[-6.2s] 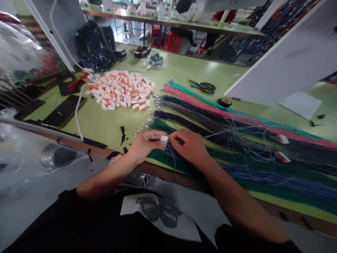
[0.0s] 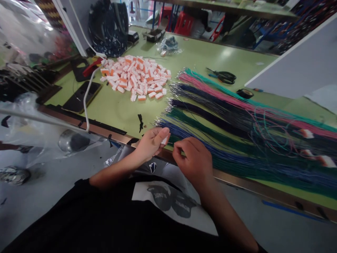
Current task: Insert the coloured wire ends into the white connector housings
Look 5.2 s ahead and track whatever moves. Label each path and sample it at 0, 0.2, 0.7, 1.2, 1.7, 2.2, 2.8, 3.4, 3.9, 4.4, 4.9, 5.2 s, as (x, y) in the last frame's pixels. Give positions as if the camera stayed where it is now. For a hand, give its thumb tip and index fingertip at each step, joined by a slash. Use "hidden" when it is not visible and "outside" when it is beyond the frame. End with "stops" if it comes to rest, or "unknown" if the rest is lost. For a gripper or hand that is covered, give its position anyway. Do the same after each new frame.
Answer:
blue wire: hidden hidden hidden hidden hidden (196, 136) (215, 139) (174, 144) (173, 144) stops
left hand: (174, 126)/(165, 143) (175, 128)/(166, 143) (175, 131)/(168, 142) (174, 133)/(167, 142) (174, 131)/(166, 140) (171, 137)/(170, 140) (173, 132)/(168, 138) (171, 134)/(170, 135) (174, 134)/(168, 138) (174, 135)/(168, 140) (176, 138)/(170, 141) (175, 140)/(169, 142)
right hand: (178, 145)/(175, 152) (177, 146)/(175, 154) (175, 145)/(171, 149) (173, 145)/(170, 150) (171, 144)/(167, 149) (198, 136)/(198, 141) (216, 137)/(212, 141) (179, 144)/(174, 146) (178, 144)/(174, 149) (177, 145)/(175, 149) (177, 146)/(175, 151) (173, 146)/(171, 153)

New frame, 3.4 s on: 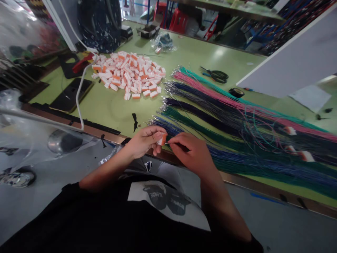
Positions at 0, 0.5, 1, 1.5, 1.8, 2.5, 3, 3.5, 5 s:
dark green wire: hidden hidden hidden hidden hidden (214, 128) (187, 129) (176, 138) (172, 138)
left hand: (166, 133)/(165, 134) (168, 133)/(163, 137) (169, 134)/(163, 139) (170, 137)/(164, 140) (169, 139)/(164, 141) (171, 140)/(166, 143) (169, 136)/(168, 137) (171, 138)/(167, 139) (168, 137)/(165, 133)
right hand: (173, 142)/(168, 145) (172, 143)/(169, 148) (172, 143)/(169, 148) (171, 145)/(170, 150) (168, 145)/(166, 152) (218, 128)/(217, 130) (189, 135)/(184, 128) (180, 138)/(177, 140) (175, 140)/(173, 144)

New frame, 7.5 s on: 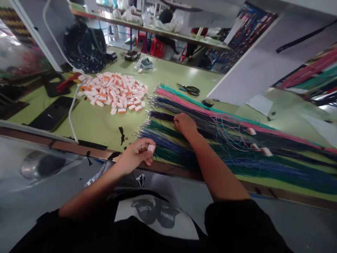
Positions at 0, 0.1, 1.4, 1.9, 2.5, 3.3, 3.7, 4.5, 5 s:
white and orange connector housing: (151, 148) (151, 149) (156, 135) (156, 135) (155, 134) (156, 135) (155, 136) stops
black wire: (174, 119) (175, 120) (165, 133) (164, 135) (163, 135) (161, 136) (159, 137) hidden hidden
left hand: (155, 152)/(154, 146) (155, 151)/(154, 146) (162, 138)/(158, 134) (162, 137)/(157, 134) (161, 137)/(157, 133) (161, 138)/(157, 132) stops
right hand: (177, 122)/(173, 123) (177, 121)/(174, 123) (168, 133)/(167, 135) (167, 135)/(167, 139) (165, 135)/(165, 138) (165, 137)/(165, 140) (161, 138)/(162, 141) (186, 120)/(184, 121) (187, 119)/(184, 121)

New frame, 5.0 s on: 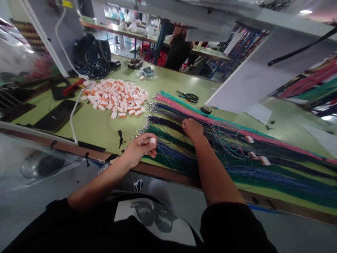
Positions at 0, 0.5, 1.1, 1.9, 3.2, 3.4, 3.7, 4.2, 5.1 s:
black wire: (182, 125) (189, 117) (158, 136) (161, 136) (156, 140) (155, 140) hidden hidden hidden
grey wire: hidden hidden hidden hidden hidden hidden (185, 113) (186, 112) (159, 137)
right hand: (184, 124)/(182, 126) (189, 118)/(187, 116) (161, 137)/(157, 136) (164, 137)/(162, 138) (159, 139)/(157, 143) (156, 141)/(155, 145) (184, 115)/(181, 117) (187, 113)/(185, 112) (163, 137)/(163, 140)

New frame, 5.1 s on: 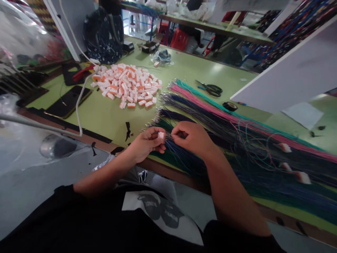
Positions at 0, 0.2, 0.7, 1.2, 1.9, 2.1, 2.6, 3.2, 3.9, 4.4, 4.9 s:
white and orange connector housing: (161, 136) (161, 135) (161, 136) (162, 138) (176, 126) (170, 126) stops
pink wire: hidden hidden hidden hidden hidden hidden (225, 116) (201, 104) (177, 121) (178, 123) (174, 125)
left hand: (165, 138)/(164, 133) (165, 137)/(164, 133) (166, 136)/(163, 135) (167, 138)/(165, 135) (176, 131)/(179, 126) (174, 129)/(174, 125) (172, 129)/(172, 124) (171, 128)/(172, 123) (169, 126)/(170, 119) (169, 127)/(171, 121) (169, 129)/(172, 124)
right hand: (175, 135)/(174, 138) (174, 135)/(173, 138) (169, 136)/(166, 138) (168, 136)/(167, 140) (225, 113)/(221, 114) (222, 119)/(218, 119) (226, 117)/(223, 118) (202, 105)/(200, 105) (180, 123)/(176, 124) (178, 126)/(178, 128) (175, 126)/(175, 129)

